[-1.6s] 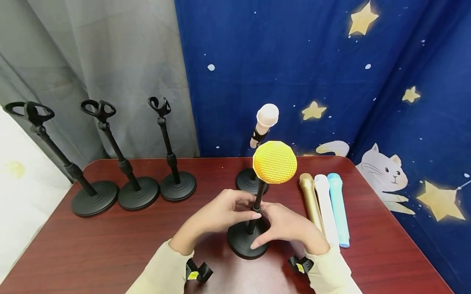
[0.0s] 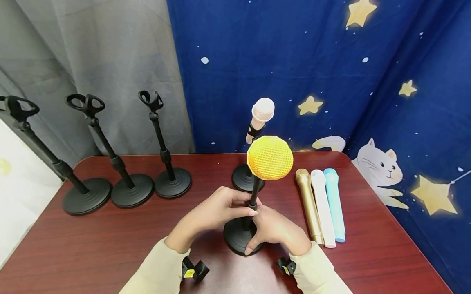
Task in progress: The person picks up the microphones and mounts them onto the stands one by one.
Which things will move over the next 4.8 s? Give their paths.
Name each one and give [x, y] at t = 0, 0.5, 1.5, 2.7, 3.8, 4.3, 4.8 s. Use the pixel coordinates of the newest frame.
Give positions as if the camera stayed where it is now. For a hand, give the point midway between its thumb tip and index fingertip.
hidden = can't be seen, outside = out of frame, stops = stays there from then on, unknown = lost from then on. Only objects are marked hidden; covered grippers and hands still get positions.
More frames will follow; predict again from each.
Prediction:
yellow microphone: [269, 158] [269, 159] [269, 160] [262, 179] [262, 180] [259, 191] [259, 191]
black microphone stand: [252, 210] [252, 210] [251, 210] [249, 218] [248, 219] [247, 223] [250, 227]

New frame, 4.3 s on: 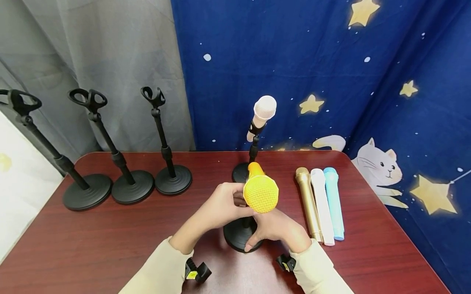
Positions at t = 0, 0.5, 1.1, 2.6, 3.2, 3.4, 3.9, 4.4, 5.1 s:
yellow microphone: [260, 189] [259, 189] [260, 189] [260, 189] [260, 190] [261, 190] [262, 190] [263, 190] [234, 169]
black microphone stand: [247, 220] [250, 224] [248, 224] [249, 223] [247, 222] [247, 222] [247, 219] [248, 217] [229, 202]
left hand: [254, 204] [252, 201] [251, 205] [253, 205] [255, 205] [255, 206] [241, 231] [238, 237] [222, 221]
right hand: [236, 226] [238, 230] [238, 231] [238, 231] [237, 229] [237, 229] [246, 241] [245, 238] [225, 222]

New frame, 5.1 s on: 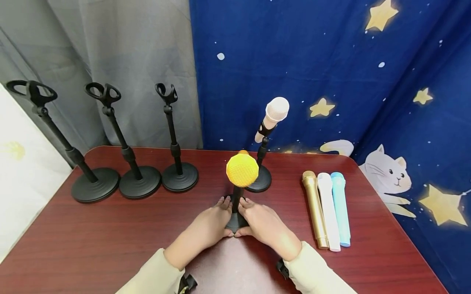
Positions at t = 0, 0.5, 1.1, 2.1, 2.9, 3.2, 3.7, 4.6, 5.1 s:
yellow microphone: [242, 169] [229, 146] [222, 126] [222, 120] stops
black microphone stand: [235, 202] [228, 181] [223, 164] stops
gold microphone: [315, 208] [315, 208] [315, 208] [315, 208] [315, 208] [316, 207] [314, 207] [311, 202] [311, 191]
black microphone stand: [175, 147] [175, 147] [175, 147] [175, 147] [175, 147] [176, 146] [176, 147] [171, 144] [195, 164]
left hand: [228, 220] [222, 201] [217, 184] [197, 166] [166, 120] [178, 130] [180, 140] [177, 142] [202, 168]
right hand: [231, 221] [223, 204] [219, 186] [249, 188] [310, 203] [310, 206] [308, 209] [305, 198] [301, 188]

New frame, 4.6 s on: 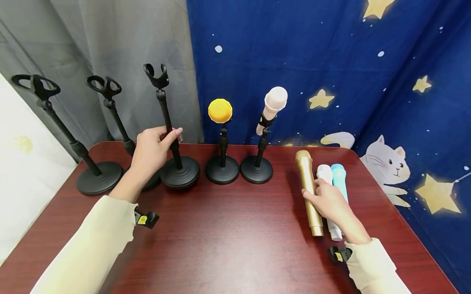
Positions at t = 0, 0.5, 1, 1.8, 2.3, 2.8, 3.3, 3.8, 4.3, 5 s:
gold microphone: [310, 192] [308, 179] [311, 159] [322, 139] [322, 121] [290, 127] [284, 116] [284, 119] [284, 125] [280, 123]
black microphone stand: [171, 136] [194, 154] [242, 180] [254, 186] stops
left hand: [177, 134] [201, 158] [246, 184] [259, 190] stops
right hand: [304, 189] [300, 179] [296, 167] [298, 145] [288, 118] [259, 117] [246, 120] [248, 120] [243, 125] [255, 168]

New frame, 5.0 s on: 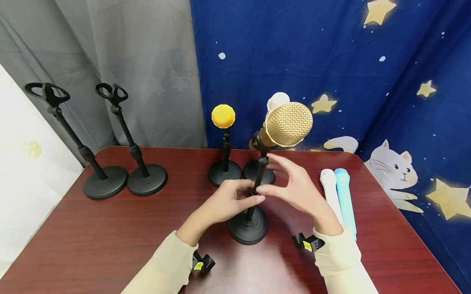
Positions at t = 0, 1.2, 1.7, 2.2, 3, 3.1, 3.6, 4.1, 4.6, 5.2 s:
gold microphone: [282, 127] [281, 128] [281, 127] [281, 127] [280, 126] [280, 128] [281, 128] [282, 128] [267, 171] [267, 170]
black microphone stand: [256, 192] [255, 193] [255, 193] [255, 192] [254, 192] [254, 192] [254, 193] [254, 193] [250, 205] [251, 205]
right hand: [258, 172] [240, 225] stops

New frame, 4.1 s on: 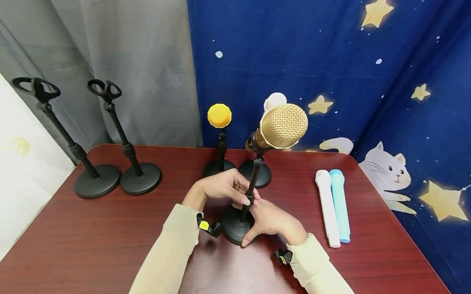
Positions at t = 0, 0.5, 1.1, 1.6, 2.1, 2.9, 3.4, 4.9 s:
gold microphone: [279, 128] [263, 171] stops
black microphone stand: [250, 194] [246, 206] stops
left hand: [249, 203] [249, 203] [250, 200] [251, 197] [250, 196] [251, 200] [253, 194] [250, 198]

